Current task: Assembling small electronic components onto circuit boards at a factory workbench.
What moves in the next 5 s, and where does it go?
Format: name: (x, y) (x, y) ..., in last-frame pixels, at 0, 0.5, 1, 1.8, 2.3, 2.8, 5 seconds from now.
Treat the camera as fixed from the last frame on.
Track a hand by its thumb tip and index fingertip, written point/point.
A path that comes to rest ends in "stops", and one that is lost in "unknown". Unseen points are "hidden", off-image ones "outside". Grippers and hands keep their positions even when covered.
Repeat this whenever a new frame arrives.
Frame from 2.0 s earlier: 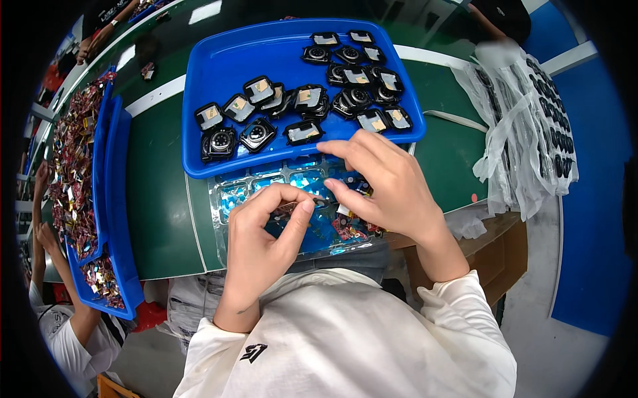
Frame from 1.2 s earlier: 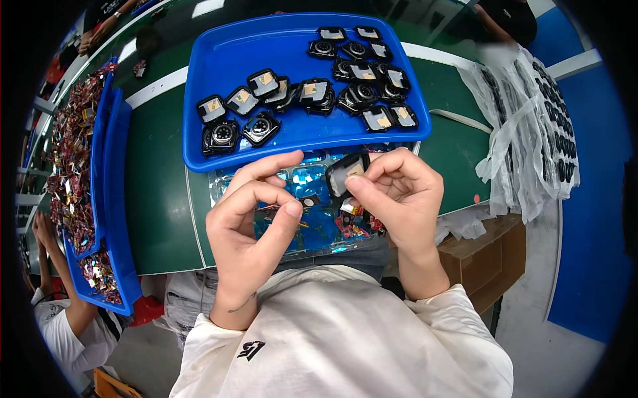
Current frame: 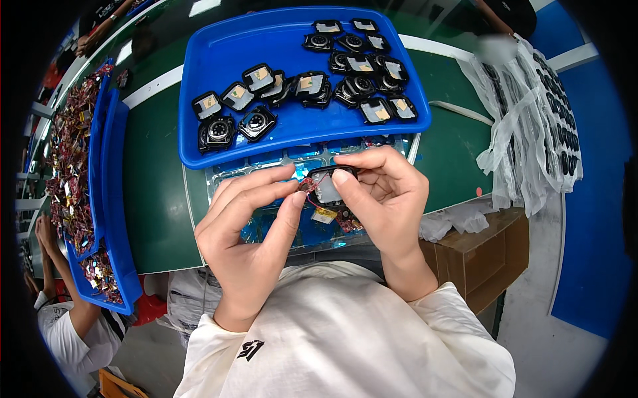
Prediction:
black watch case: (331, 186) (329, 180) (326, 188) (327, 203) (326, 209) (324, 208) (122, 72)
red circuit board with battery and wires: (306, 186) (310, 198) (306, 205) (306, 216) (309, 214) (307, 206) (116, 79)
left hand: (303, 197)/(292, 182) (308, 207)/(299, 197) (302, 214)/(296, 207) (302, 226)/(294, 217) (304, 219)/(296, 211) (311, 214)/(284, 213) (89, 185)/(65, 157)
right hand: (336, 174)/(337, 155) (330, 178)/(329, 150) (325, 191)/(317, 167) (324, 203)/(318, 182) (324, 212)/(318, 192) (326, 221)/(322, 187) (378, 153)/(377, 145)

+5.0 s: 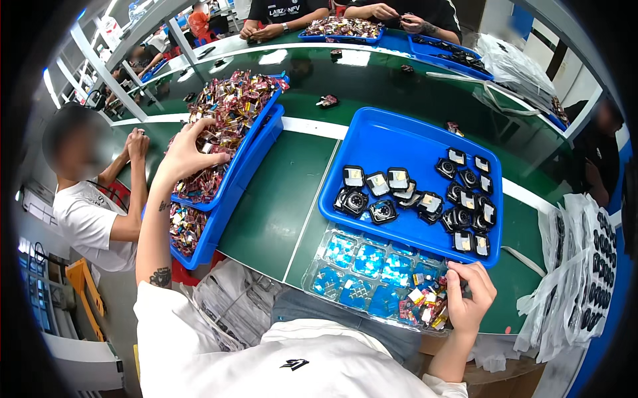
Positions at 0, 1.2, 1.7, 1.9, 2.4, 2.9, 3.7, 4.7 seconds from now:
handful of red circuit boards: (209, 142) (179, 83) (429, 259) (438, 273) (398, 274) (390, 266) stops
handful of red circuit boards: hidden hidden hidden hidden hidden hidden (247, 94) (284, 97)
left hand: (224, 158)/(212, 118) (187, 90)/(183, 75) (420, 280)/(444, 265) (423, 290)/(449, 274) (381, 288)/(412, 265) (311, 152)/(314, 136) (254, 112)/(242, 79) (281, 119)/(291, 91)
right hand: (452, 271)/(454, 265) (458, 262)/(460, 258) (422, 311)/(466, 288) (397, 316)/(432, 288) (390, 294)/(417, 267) (394, 295)/(418, 267) (421, 291)/(429, 278) (424, 290)/(438, 278)

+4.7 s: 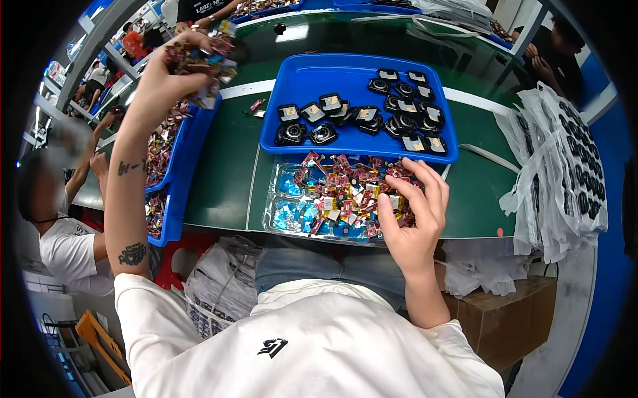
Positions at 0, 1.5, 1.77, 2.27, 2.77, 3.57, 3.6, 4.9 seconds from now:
handful of red circuit boards: (204, 62) (303, 194) (300, 194) (301, 190) (307, 195) stops
red circuit board with battery and wires: (256, 105) (256, 105) (263, 108) (246, 99) (336, 63) (337, 37) (333, 35) (327, 48)
left hand: (203, 78)/(207, 53) (269, 133)/(270, 117) (261, 104)/(259, 99) (245, 88)/(243, 87) (333, 55)/(329, 52) (335, 54)/(327, 49) (330, 48)/(323, 44) (351, 61)/(350, 61)
right hand: (384, 198)/(393, 180) (329, 218)/(311, 186) (315, 224)/(308, 210) (300, 238)/(295, 224) (385, 69)/(361, 74) (356, 54)/(352, 51) (360, 53)/(355, 49) (365, 36)/(366, 55)

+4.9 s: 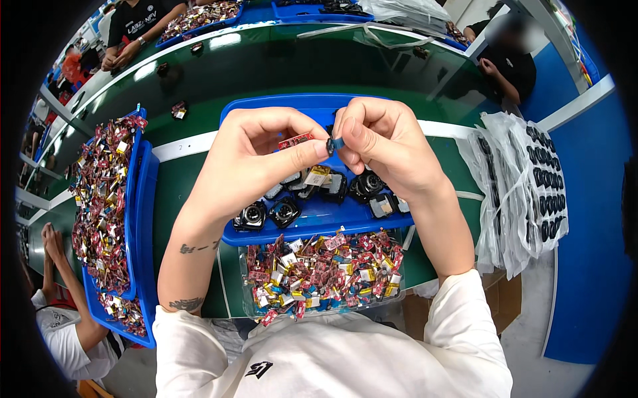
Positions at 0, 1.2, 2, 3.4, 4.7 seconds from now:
red circuit board with battery and wires: (296, 141) (283, 127) (291, 124) (332, 116) (220, 100)
black watch case: (334, 184) (325, 119) (327, 116) (353, 111) (252, 95)
left hand: (326, 152)/(324, 147) (312, 117)/(311, 121) (313, 120)/(313, 119) (329, 130)/(329, 126) (247, 67)/(237, 71)
right hand: (348, 120)/(344, 138) (328, 122)/(325, 100) (329, 121)/(328, 103) (349, 105)/(348, 92) (329, 222)/(318, 216)

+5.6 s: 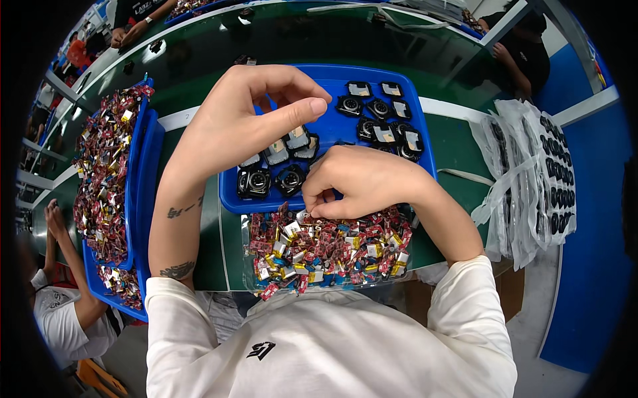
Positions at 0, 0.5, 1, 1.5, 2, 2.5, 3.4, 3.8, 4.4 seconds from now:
red circuit board with battery and wires: (310, 218) (318, 141) (354, 84) (354, 81) (328, 91) (311, 93) (281, 72) (278, 96) (291, 103)
black watch case: (325, 168) (325, 168) (325, 168) (325, 168) (325, 168) (325, 168) (325, 168) (325, 118) (328, 109)
left hand: (320, 109)/(316, 102) (313, 103)/(309, 91) (322, 105)/(321, 96) (319, 100)/(316, 97) (315, 104)/(326, 79) (326, 99)/(322, 98) (308, 77)/(304, 83) (314, 102)/(309, 108) (311, 107)/(302, 111)
right hand: (322, 213)/(321, 211) (326, 146)/(323, 148) (349, 94)/(343, 92) (352, 88)/(347, 82) (342, 91)/(333, 96) (350, 81)/(341, 80) (334, 132)/(338, 118) (331, 117)/(323, 107) (332, 116)/(319, 95)

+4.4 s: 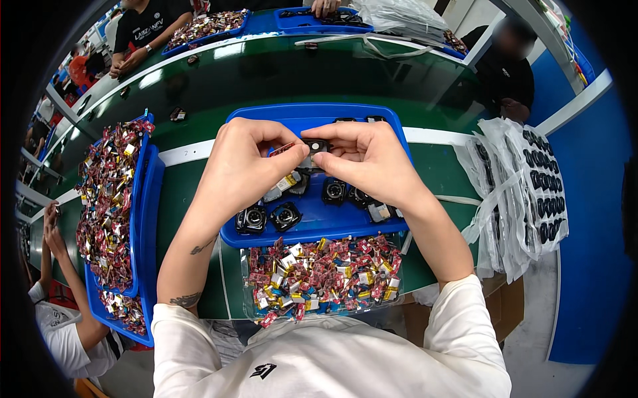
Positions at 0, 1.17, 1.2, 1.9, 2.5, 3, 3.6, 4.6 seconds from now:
red circuit board with battery and wires: (282, 149) (323, 132) (324, 133) (333, 126) (263, 97) (251, 101) stops
black watch case: (315, 152) (342, 133) (341, 134) (343, 130) (269, 97) (257, 100) stops
red circuit board with battery and wires: hidden hidden hidden hidden (282, 240) (308, 176) (313, 157) (292, 150)
left hand: (300, 149)/(293, 152) (313, 145)/(307, 145) (313, 146)/(309, 145) (321, 131)/(316, 125) (261, 95)/(249, 95) (300, 143)/(297, 146) (304, 160)/(294, 151) (306, 161)/(303, 148)
right hand: (320, 157)/(307, 136) (334, 126)/(330, 115) (335, 125)/(331, 114) (333, 126)/(331, 117) (289, 240)/(288, 231) (319, 180)/(310, 156) (328, 160)/(329, 140) (338, 143)/(334, 136)

